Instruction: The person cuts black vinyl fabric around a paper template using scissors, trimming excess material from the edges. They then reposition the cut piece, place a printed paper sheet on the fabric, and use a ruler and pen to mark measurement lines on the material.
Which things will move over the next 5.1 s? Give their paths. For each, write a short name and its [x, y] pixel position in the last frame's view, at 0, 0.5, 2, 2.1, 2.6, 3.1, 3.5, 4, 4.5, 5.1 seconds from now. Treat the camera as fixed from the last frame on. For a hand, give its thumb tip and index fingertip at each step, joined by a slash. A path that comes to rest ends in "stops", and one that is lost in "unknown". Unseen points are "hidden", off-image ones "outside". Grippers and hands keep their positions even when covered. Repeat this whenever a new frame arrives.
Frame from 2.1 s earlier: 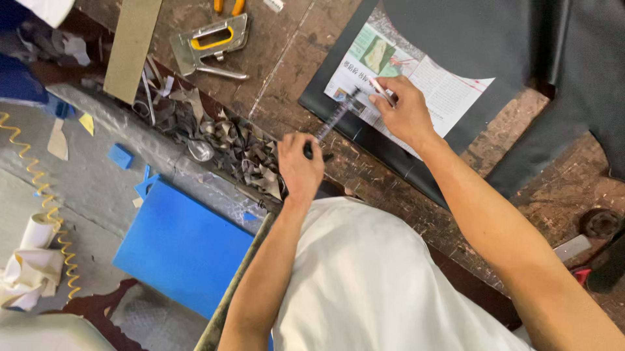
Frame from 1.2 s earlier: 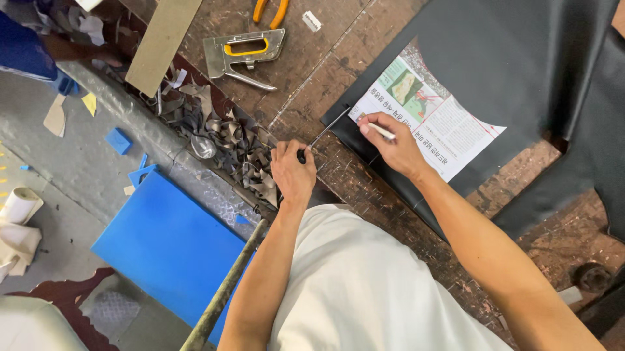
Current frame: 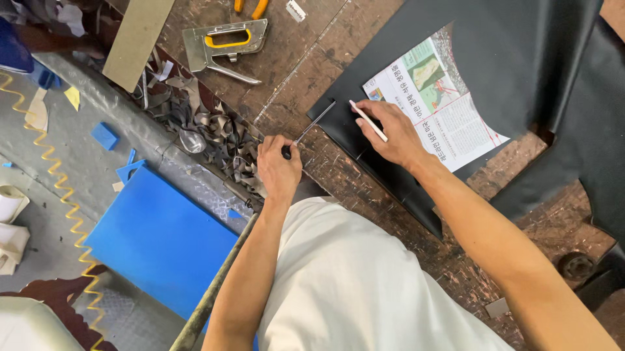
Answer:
black tape measure: [286, 152] [286, 151] [287, 151] [287, 150] [287, 150] [333, 193] [354, 203] [352, 205] stops
white marking pen: [369, 121] [361, 112] [359, 112] [359, 111] [363, 108] [444, 133] [441, 175] [440, 179] [435, 179] [427, 179]
newspaper template: [433, 109] [433, 109] [433, 109] [433, 109] [433, 109] [476, 105] [561, 203] stops
left hand: [294, 146]/[291, 145] [291, 144]/[288, 146] [296, 143]/[289, 146] [296, 143]/[289, 146] [295, 142]/[289, 146] [344, 184]/[337, 189] [365, 197]/[360, 201] [360, 201]/[358, 203] stops
right hand: [362, 124]/[360, 107] [351, 113]/[348, 101] [350, 114]/[347, 105] [351, 113]/[349, 105] [355, 111]/[353, 100] [426, 137]/[435, 113] [429, 172]/[431, 156] [427, 176]/[424, 169] [424, 177]/[422, 164] [415, 179]/[413, 168]

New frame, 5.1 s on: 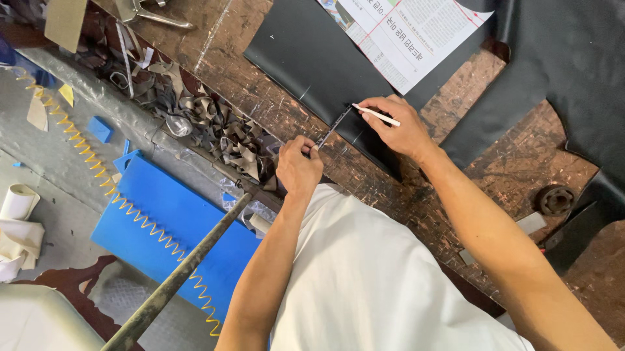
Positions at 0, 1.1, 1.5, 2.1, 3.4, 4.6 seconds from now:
black tape measure: [306, 153] [305, 152] [305, 153] [305, 152] [509, 160] [514, 167]
white marking pen: [377, 115] [378, 117] [381, 116] [379, 116] [523, 159] [415, 102]
newspaper template: [402, 27] [402, 27] [402, 27] [402, 27] outside [334, 12]
left hand: [313, 151]/[313, 148] [314, 148]/[312, 145] [314, 150]/[312, 145] [314, 148]/[313, 145] [323, 39]/outside [317, 85]/[326, 52]
right hand: [364, 116]/[362, 105] [367, 117]/[362, 108] [367, 116]/[363, 110] [366, 115]/[365, 110] [496, 149]/[527, 138] [391, 91]/[412, 86]

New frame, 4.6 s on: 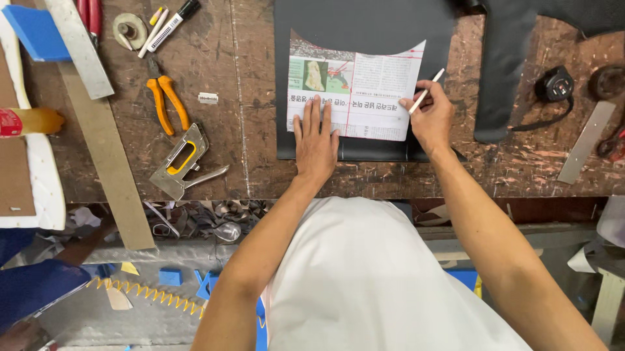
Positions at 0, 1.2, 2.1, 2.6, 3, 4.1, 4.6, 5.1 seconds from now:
left hand: [335, 133]/[327, 106] [288, 134]/[295, 85] [286, 135]/[293, 81] stops
right hand: [399, 97]/[414, 82] [400, 91]/[421, 87] [392, 117]/[420, 98] stops

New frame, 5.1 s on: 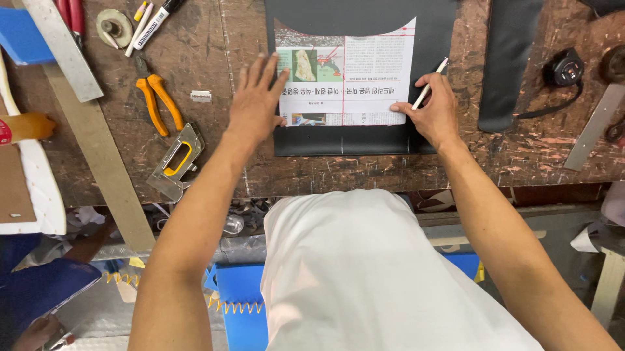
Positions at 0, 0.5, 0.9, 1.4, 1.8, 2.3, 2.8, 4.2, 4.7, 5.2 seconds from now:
white marking pen: [430, 84] [429, 85] [429, 86] [594, 128] hidden hidden hidden [535, 88] [474, 90] [413, 92]
short flat metal plate: [595, 128] [595, 128] [595, 128] [595, 128] [591, 128] [587, 129] [587, 136] [345, 59] stops
round dark metal weight: [615, 64] [615, 64] [615, 64] [615, 64] [615, 64] [615, 64] [615, 64] [615, 64] [524, 77] [435, 89]
left hand: [281, 125]/[286, 71] [305, 103]/[292, 73] [358, 121]/[322, 62] [359, 122]/[324, 62] [359, 122]/[323, 62] [361, 124]/[325, 64] [363, 125]/[326, 64] [326, 113]/[304, 76] [278, 124]/[282, 96] [280, 128]/[283, 100]
right hand: [392, 108]/[419, 87] [391, 108]/[417, 88] [391, 108]/[416, 87] [574, 119]/[581, 114] unknown

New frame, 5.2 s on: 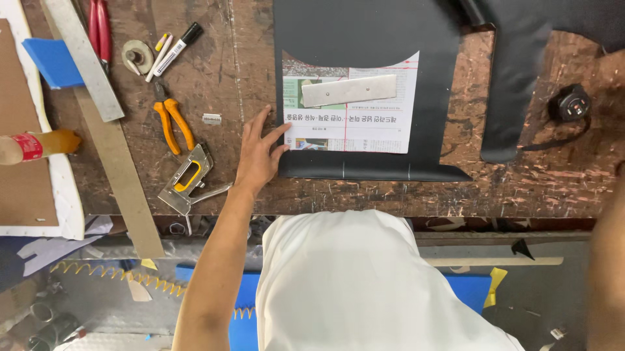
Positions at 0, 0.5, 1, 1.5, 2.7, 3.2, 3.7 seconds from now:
white marking pen: [416, 122] [352, 122] [422, 140] [428, 142] hidden outside hidden
round dark metal weight: [441, 120] [348, 130] stops
left hand: [286, 150]/[289, 125] [286, 149]/[288, 122] [286, 148]/[289, 122] [290, 145]/[285, 118] outside outside [531, 30]/outside

